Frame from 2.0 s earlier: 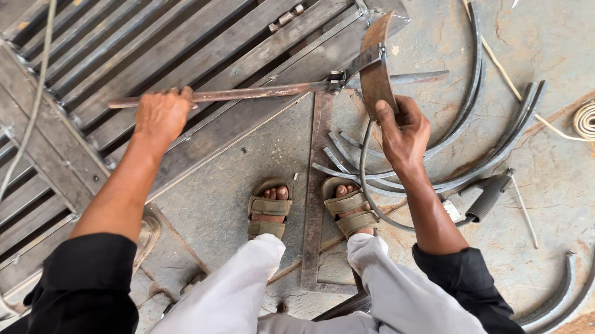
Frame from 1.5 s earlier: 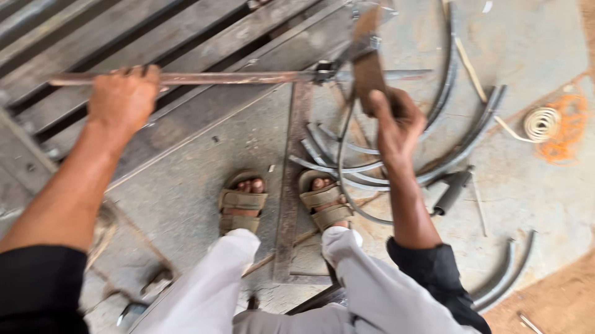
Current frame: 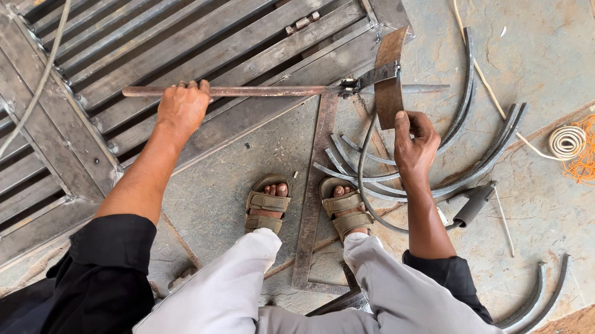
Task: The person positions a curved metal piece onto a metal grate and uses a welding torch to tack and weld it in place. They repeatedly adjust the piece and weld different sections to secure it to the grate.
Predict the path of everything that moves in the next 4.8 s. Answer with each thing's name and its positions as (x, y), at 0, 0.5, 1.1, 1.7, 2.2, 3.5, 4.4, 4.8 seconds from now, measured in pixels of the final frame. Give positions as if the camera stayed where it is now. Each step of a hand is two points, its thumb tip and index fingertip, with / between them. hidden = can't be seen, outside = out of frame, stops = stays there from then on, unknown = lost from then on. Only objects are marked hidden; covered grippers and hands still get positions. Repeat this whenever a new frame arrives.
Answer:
right hand: (402, 114)/(400, 115) (384, 115)/(392, 98) (312, 134)/(314, 114) (304, 142)/(325, 119) (304, 138)/(322, 119) (397, 111)/(399, 122) (396, 111)/(393, 115) (372, 114)/(381, 100)

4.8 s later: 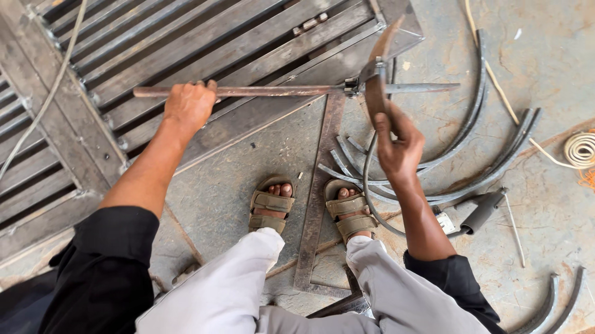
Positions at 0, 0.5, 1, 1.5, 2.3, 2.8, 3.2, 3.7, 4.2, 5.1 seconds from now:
long metal lever with curved plate: (307, 90) (292, 92) (300, 92) (303, 92) (302, 92) (302, 89) (300, 89) (304, 90) (305, 86) (359, 40)
left hand: (206, 94)/(208, 86) (199, 98)/(203, 83) (205, 98)/(206, 89) (204, 96)/(206, 90) (201, 97)/(206, 85) (202, 93)/(205, 83) (201, 93)/(205, 82) (201, 93)/(205, 83) (202, 91)/(205, 84) (264, 63)/(265, 51)
right hand: (380, 116)/(389, 102) (309, 134)/(313, 114) (327, 125)/(331, 107) (390, 119)/(394, 111) (394, 118)/(396, 105) (331, 127)/(334, 108) (311, 131)/(315, 113) (338, 121)/(342, 106) (400, 110)/(398, 104) outside

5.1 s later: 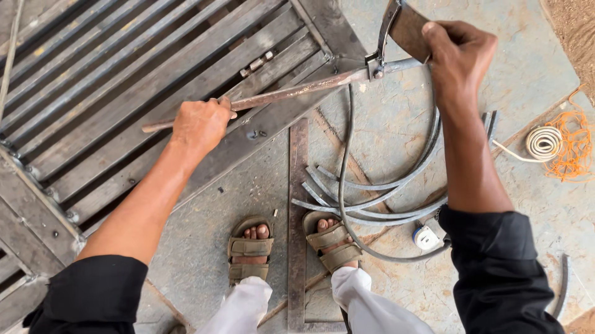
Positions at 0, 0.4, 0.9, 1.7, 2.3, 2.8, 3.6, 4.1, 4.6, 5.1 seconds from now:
long metal lever with curved plate: (316, 85) (323, 77) (327, 76) (320, 77) stops
black welding electrode holder: hidden hidden (480, 209) (515, 195) (444, 197) (421, 177) (414, 175) stops
left hand: (223, 113)/(223, 101) (235, 107)/(225, 99) (231, 107)/(226, 105) (232, 110)/(229, 108) (222, 107)/(222, 103) (224, 108)/(225, 104) (231, 108)/(226, 107) (222, 110)/(225, 106) (234, 105)/(228, 105) (226, 106)/(226, 106)
right hand: (433, 31)/(432, 29) outside (460, 202)/(489, 203) (493, 203)/(514, 204) (404, 210)/(444, 196) (386, 185)/(426, 174) (382, 185)/(420, 173) stops

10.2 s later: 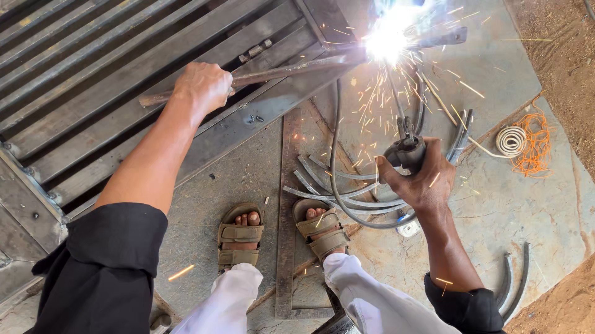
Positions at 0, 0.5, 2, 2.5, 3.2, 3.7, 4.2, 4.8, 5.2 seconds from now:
long metal lever with curved plate: (314, 65) (317, 63) (313, 93) (315, 54) (316, 52) (316, 53) (315, 55) stops
black welding electrode holder: (406, 152) (466, 193) (485, 213) (488, 211) (439, 155) (426, 133) (426, 134) (420, 131) (421, 131)
left hand: (230, 93)/(220, 92) (223, 88)/(220, 88) (236, 138)/(220, 135) (254, 96)/(235, 89) (261, 92)/(230, 93) (260, 95)/(228, 96) stops
right hand: (379, 159)/(414, 147) (440, 186)/(463, 190) (470, 204)/(477, 210) (468, 205)/(483, 211) (412, 156)/(435, 151) (398, 136)/(423, 135) (396, 133)/(422, 131) (389, 133)/(418, 130) (391, 135)/(418, 129)

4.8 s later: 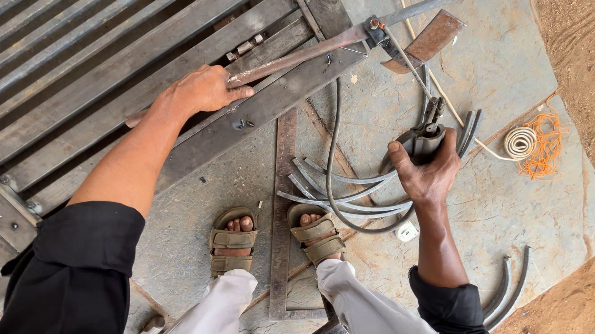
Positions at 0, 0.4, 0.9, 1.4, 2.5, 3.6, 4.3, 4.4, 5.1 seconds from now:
black welding electrode holder: (426, 141) (427, 141) (426, 142) (426, 142) (431, 138) (431, 137) (462, 212) (458, 216) (448, 214)
left hand: (254, 96)/(220, 101) (254, 95)/(220, 97) (253, 94)/(226, 96) (253, 94)/(221, 96) (254, 97)/(220, 100) (255, 96)/(224, 99) (252, 100)/(215, 105) (253, 99)/(216, 104) (246, 89)/(214, 82)
right hand: (391, 142)/(424, 139) (393, 145)/(424, 138) (392, 143)/(423, 137) (392, 144)/(424, 136) (399, 141)/(429, 137) (399, 141)/(428, 135) (442, 214)/(459, 197) (440, 216)/(457, 202) (431, 210)/(447, 207)

